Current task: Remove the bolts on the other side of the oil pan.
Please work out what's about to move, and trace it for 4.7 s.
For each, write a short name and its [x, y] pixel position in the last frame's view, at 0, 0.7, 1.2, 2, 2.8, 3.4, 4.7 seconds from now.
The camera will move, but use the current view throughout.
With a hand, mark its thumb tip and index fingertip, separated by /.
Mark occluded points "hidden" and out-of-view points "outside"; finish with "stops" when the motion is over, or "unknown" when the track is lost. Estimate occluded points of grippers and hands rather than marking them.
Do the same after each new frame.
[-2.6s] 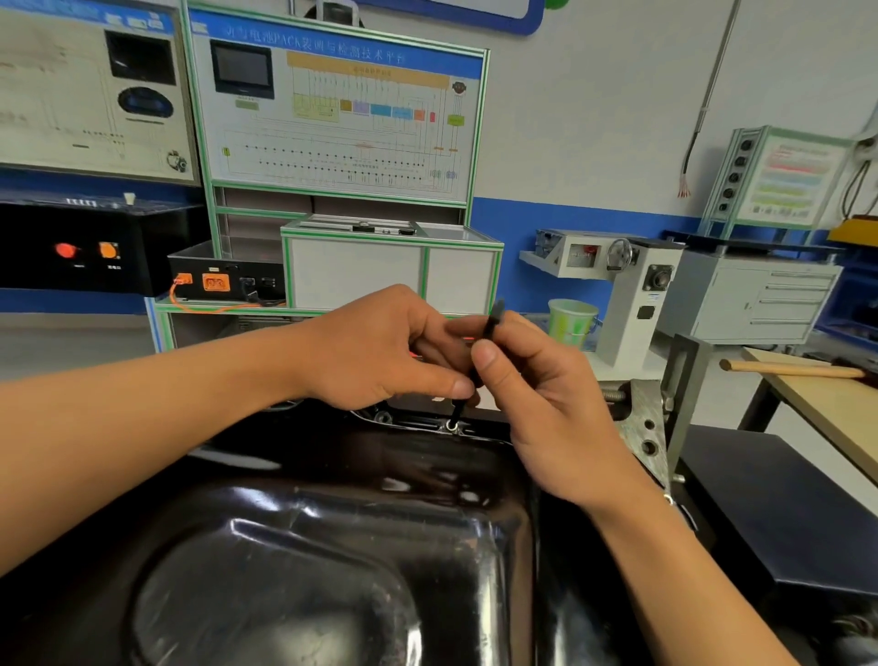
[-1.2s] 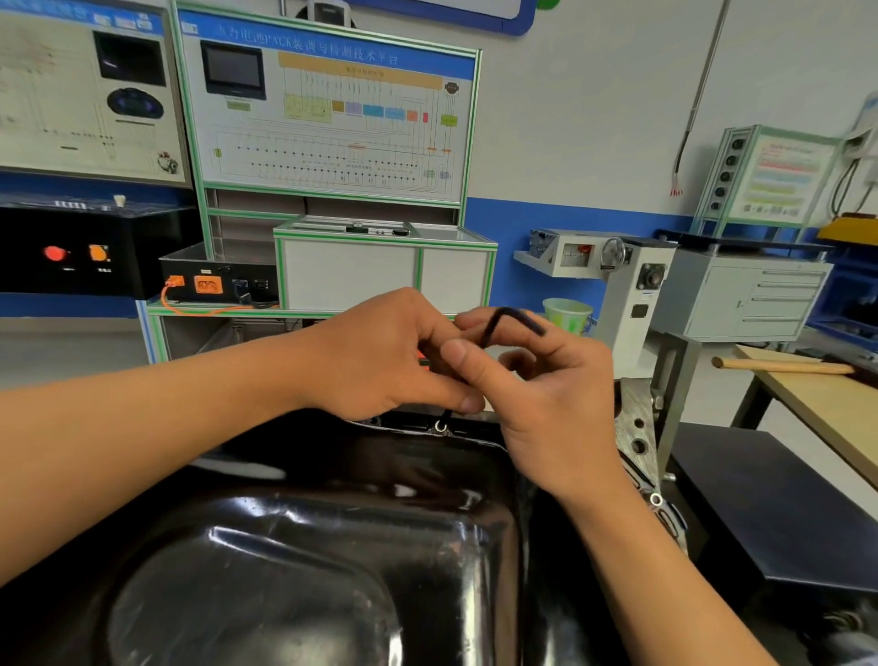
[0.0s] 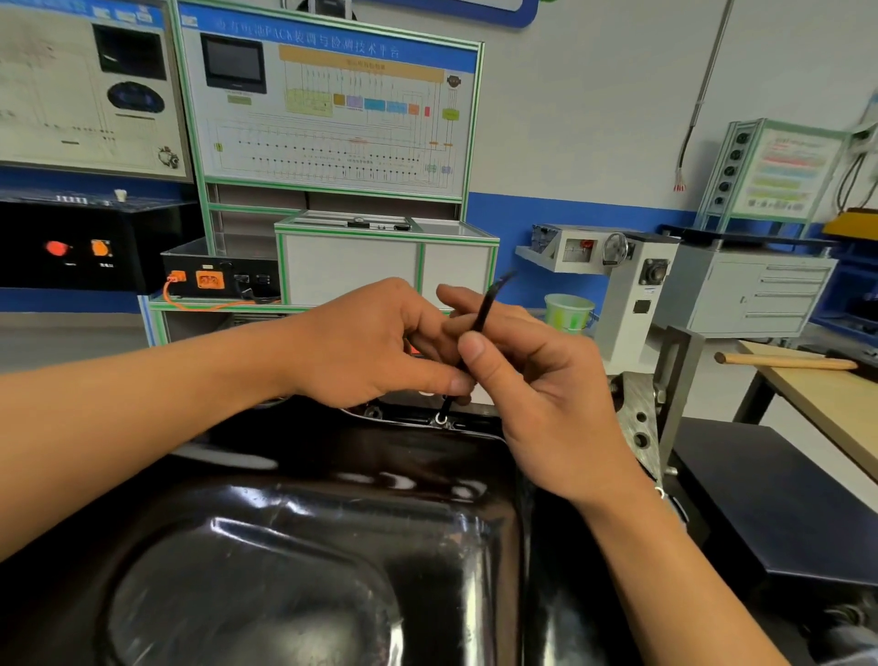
black L-shaped hex key: [473, 334] [474, 353] [559, 331] outside outside outside [554, 358]
small socket-head bolt: [442, 420] [442, 419] hidden hidden outside hidden hidden
left hand: [469, 385]/[481, 382] [426, 416]/[434, 445] [450, 424]/[465, 425] outside outside outside [555, 388]/[578, 393]
right hand: [460, 339]/[439, 317] [469, 329]/[437, 316] [584, 284]/[543, 294] outside outside outside [559, 347]/[555, 335]

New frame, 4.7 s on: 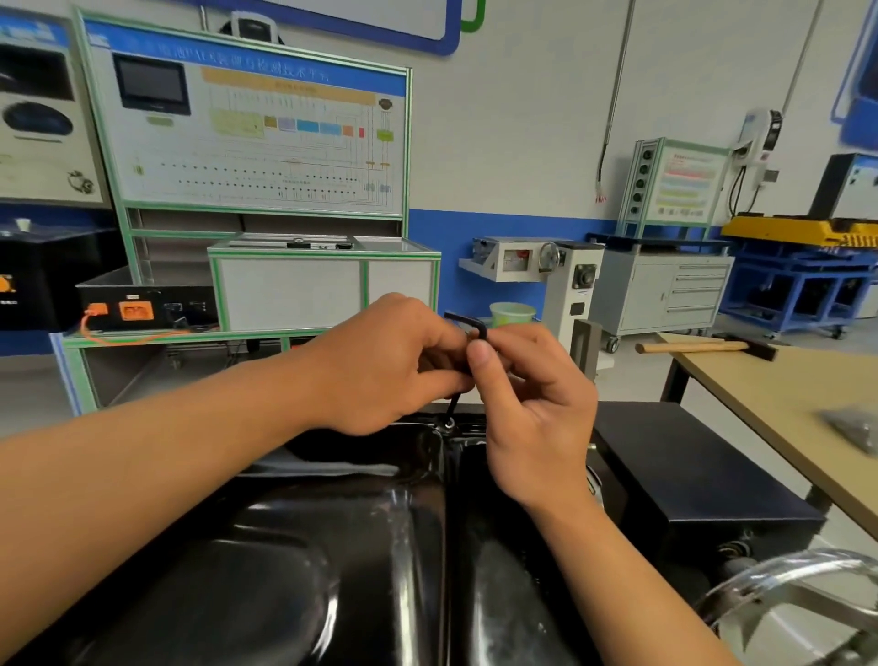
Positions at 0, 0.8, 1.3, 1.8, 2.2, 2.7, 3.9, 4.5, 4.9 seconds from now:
black L-shaped hex key: [471, 354] [453, 371] [462, 365] [467, 354] [471, 366] [464, 367] [475, 361] stops
left hand: [475, 381]/[494, 383] [474, 395]/[458, 397] [483, 394]/[464, 378] [465, 416]/[476, 417] [471, 399]/[465, 410] [466, 407]/[453, 402] [479, 408]/[494, 411] [470, 402]/[500, 392] [474, 408]/[453, 403]
right hand: [473, 344]/[469, 333] [450, 349]/[429, 362] [483, 322]/[467, 338] [455, 360]/[457, 348] [452, 372]/[467, 351] [444, 381]/[446, 341] [461, 374]/[440, 351] [469, 370]/[453, 347] [456, 372]/[472, 357]

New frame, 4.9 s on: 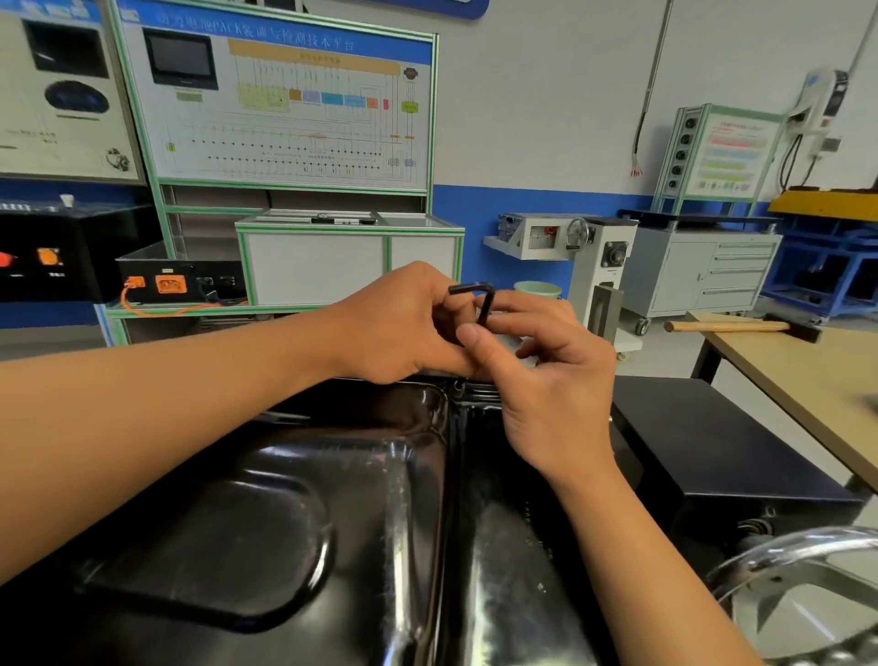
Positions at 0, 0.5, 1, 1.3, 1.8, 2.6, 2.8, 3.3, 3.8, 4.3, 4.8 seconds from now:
black L-shaped hex key: [483, 316] [485, 322] [485, 315] [491, 313] [479, 312] [504, 321] [498, 317] [485, 311] [494, 313] [497, 315] [499, 325]
left hand: [483, 370]/[461, 364] [476, 368]/[459, 364] [475, 365]/[487, 364] [486, 368]/[489, 358] [479, 368]/[464, 363] [476, 369]/[464, 364] [478, 366]/[504, 356] [471, 361]/[455, 354] [480, 361]/[504, 350] [486, 372]/[481, 369] [480, 368]/[472, 367]
right hand: [463, 331]/[478, 314] [457, 331]/[479, 302] [466, 327]/[465, 299] [470, 326]/[475, 308] [470, 328]/[479, 323] [471, 327]/[482, 326] [471, 326]/[461, 303] [472, 327]/[488, 324] [480, 327]/[460, 317] [476, 328]/[478, 316] [461, 334]/[476, 322]

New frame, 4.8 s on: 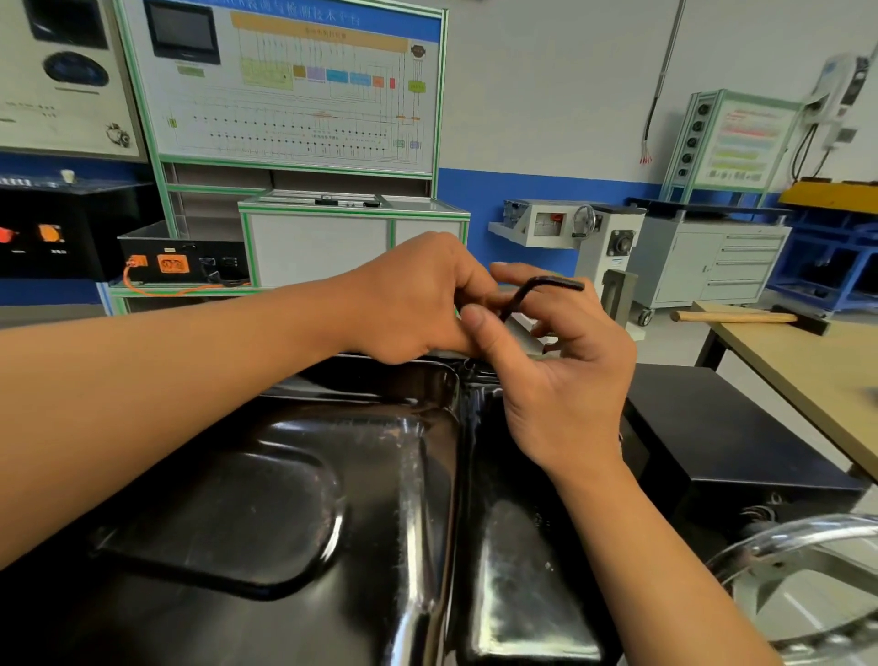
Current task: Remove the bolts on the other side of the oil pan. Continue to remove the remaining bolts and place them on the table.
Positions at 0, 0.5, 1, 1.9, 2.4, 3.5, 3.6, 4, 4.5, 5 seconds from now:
black L-shaped hex key: [512, 305] [504, 299] [516, 295] [466, 286] [474, 298] outside outside outside outside [746, 333]
left hand: [491, 349]/[483, 348] [498, 342]/[515, 345] [501, 349]/[521, 349] [492, 331]/[466, 322] [494, 340]/[476, 334] outside outside outside outside [748, 416]/[761, 436]
right hand: [474, 313]/[489, 302] [491, 306]/[479, 298] [496, 300]/[490, 284] [480, 355]/[464, 340] [456, 365]/[461, 374] outside outside outside outside [738, 351]/[758, 362]

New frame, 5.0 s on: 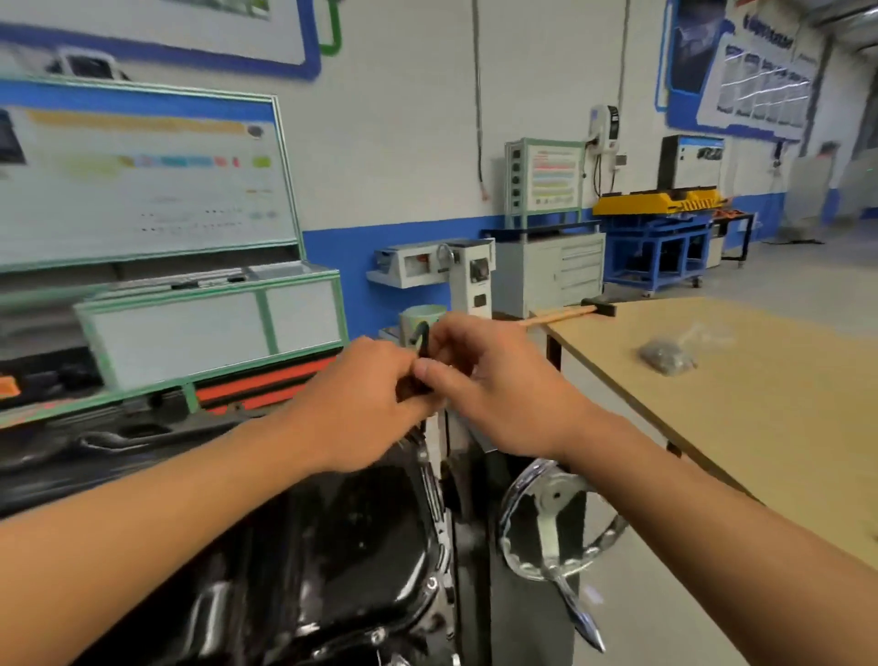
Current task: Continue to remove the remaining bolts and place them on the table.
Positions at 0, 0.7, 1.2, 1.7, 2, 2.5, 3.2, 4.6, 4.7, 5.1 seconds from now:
black L-shaped hex key: [421, 349] [369, 349] [368, 357] [356, 356] [337, 371] [345, 353] [350, 352] [348, 354] [345, 356] [353, 344]
left hand: [448, 398]/[439, 409] [351, 378]/[353, 387] [354, 382]/[352, 394] [352, 393]/[337, 399] [362, 389]/[351, 397] [340, 383]/[323, 390] [357, 381]/[336, 392] [350, 380]/[320, 383] [342, 381]/[315, 382] [350, 380]/[339, 398]
right hand: [415, 362]/[429, 365] [352, 353]/[350, 372] [353, 359]/[346, 372] [349, 328]/[328, 378] [312, 332]/[326, 352] [322, 360]/[338, 353] [342, 358]/[342, 344] [340, 367]/[346, 361] [336, 368]/[342, 361] [340, 363]/[327, 340]

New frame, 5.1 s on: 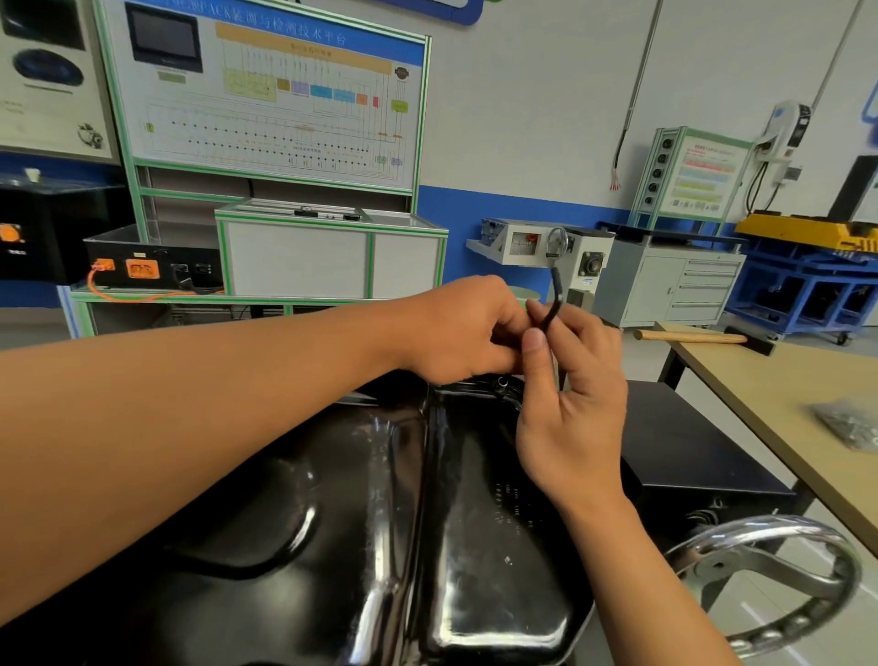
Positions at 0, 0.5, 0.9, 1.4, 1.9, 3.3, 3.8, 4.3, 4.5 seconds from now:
black L-shaped hex key: [549, 314] [555, 320] [546, 320] [565, 326] [573, 324] [566, 325] [573, 328] [561, 323] [571, 318]
left hand: [522, 356]/[510, 374] [536, 359]/[540, 364] [525, 356]/[506, 350] [533, 362]/[548, 362] [536, 367]/[551, 369] [531, 362]/[523, 359] [539, 370]/[542, 362] [531, 362]/[522, 362] [535, 367]/[546, 367]
right hand: [530, 334]/[523, 301] [540, 331]/[529, 321] [532, 331]/[534, 330] [545, 335]/[527, 335] [553, 328]/[533, 351] [541, 326]/[537, 332] [549, 326]/[540, 336] [542, 325]/[544, 323] [557, 330]/[534, 337]

